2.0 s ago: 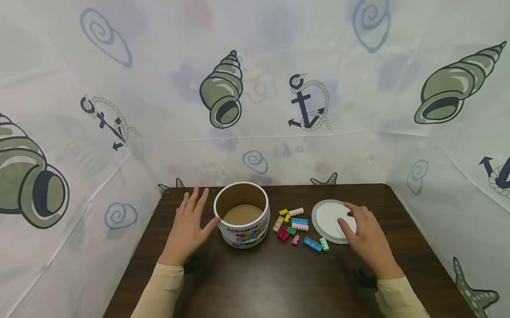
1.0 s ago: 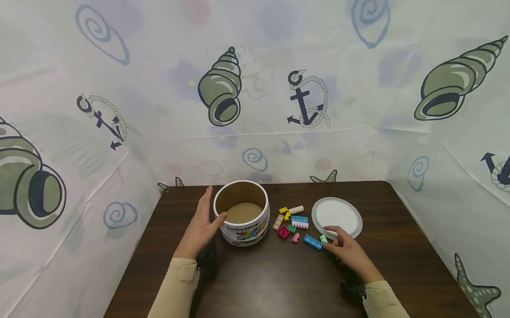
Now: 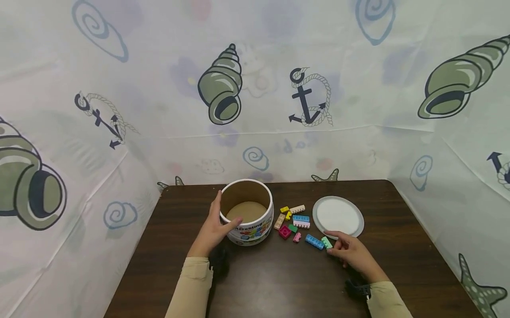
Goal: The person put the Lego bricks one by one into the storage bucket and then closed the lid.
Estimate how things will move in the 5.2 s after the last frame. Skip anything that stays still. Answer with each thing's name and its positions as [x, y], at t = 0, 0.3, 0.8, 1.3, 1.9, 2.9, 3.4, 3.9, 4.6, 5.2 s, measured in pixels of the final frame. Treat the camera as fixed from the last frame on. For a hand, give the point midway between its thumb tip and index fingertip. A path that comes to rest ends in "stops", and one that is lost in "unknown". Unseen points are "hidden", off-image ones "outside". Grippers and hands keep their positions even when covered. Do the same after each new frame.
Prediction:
light green Lego brick: [327, 242] [327, 243] [337, 236] [324, 227] [286, 194] [245, 171] [246, 187] [239, 206] stops
right hand: [318, 241] [318, 243] [330, 236] [318, 227] [280, 194] [241, 170] [239, 170] [239, 173] [262, 166] [289, 195]

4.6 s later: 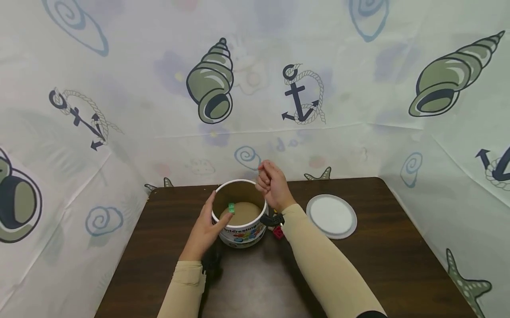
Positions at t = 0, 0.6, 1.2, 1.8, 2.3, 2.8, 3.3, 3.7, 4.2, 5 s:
long blue Lego brick: [309, 240] [309, 240] [309, 240] [307, 237] [309, 239] [310, 235] [315, 233] [307, 227] [288, 207] [262, 163]
right hand: [256, 166] [283, 195] [304, 229] [300, 235] [298, 238] [301, 235] [309, 232] [304, 226] [284, 205] [261, 167]

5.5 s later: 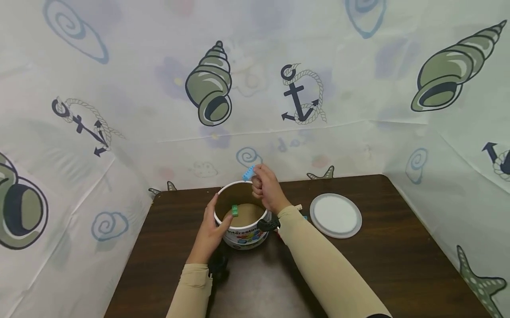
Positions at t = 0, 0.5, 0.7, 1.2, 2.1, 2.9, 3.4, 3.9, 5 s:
long blue Lego brick: [249, 173] [244, 176] [243, 177] [242, 221] stops
right hand: [246, 171] [241, 171] [240, 171] [237, 173] [245, 178] [286, 191] [302, 219] [299, 222] [297, 225]

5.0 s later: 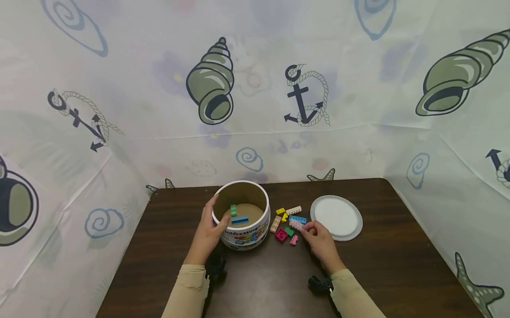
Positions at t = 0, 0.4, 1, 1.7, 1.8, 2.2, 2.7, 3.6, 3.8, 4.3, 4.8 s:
long pale pink Lego brick: [296, 225] [296, 224] [296, 219] [266, 203] [265, 196] [255, 181] [249, 185] hidden hidden hidden hidden
right hand: [296, 229] [296, 227] [294, 220] [262, 193] [260, 186] [245, 174] [239, 177] [238, 173] [237, 174] [238, 173] [244, 186]

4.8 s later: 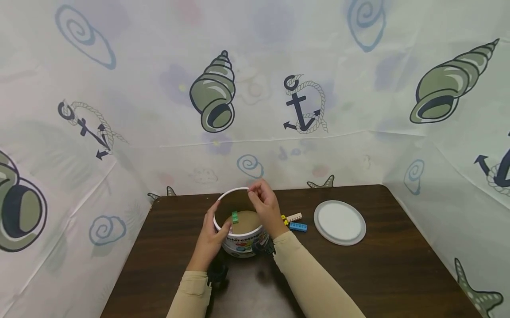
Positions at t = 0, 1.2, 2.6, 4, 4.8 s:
long blue Lego brick: [298, 227] [298, 227] [297, 230] [304, 231] [278, 203]
right hand: [242, 192] [303, 226] [294, 230] [301, 222] [269, 192]

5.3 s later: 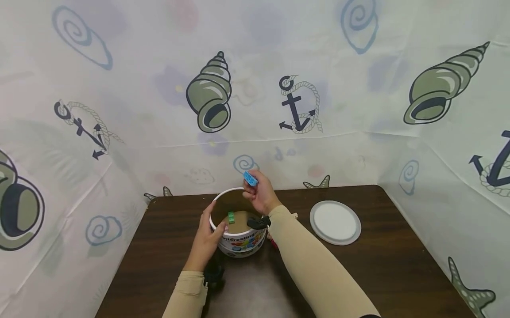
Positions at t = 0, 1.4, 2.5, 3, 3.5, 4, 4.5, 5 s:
long blue Lego brick: [250, 179] [244, 189] hidden hidden hidden hidden hidden hidden
right hand: [242, 175] [237, 174] [244, 184] [262, 227] [284, 236] [281, 244] [281, 242] [282, 237]

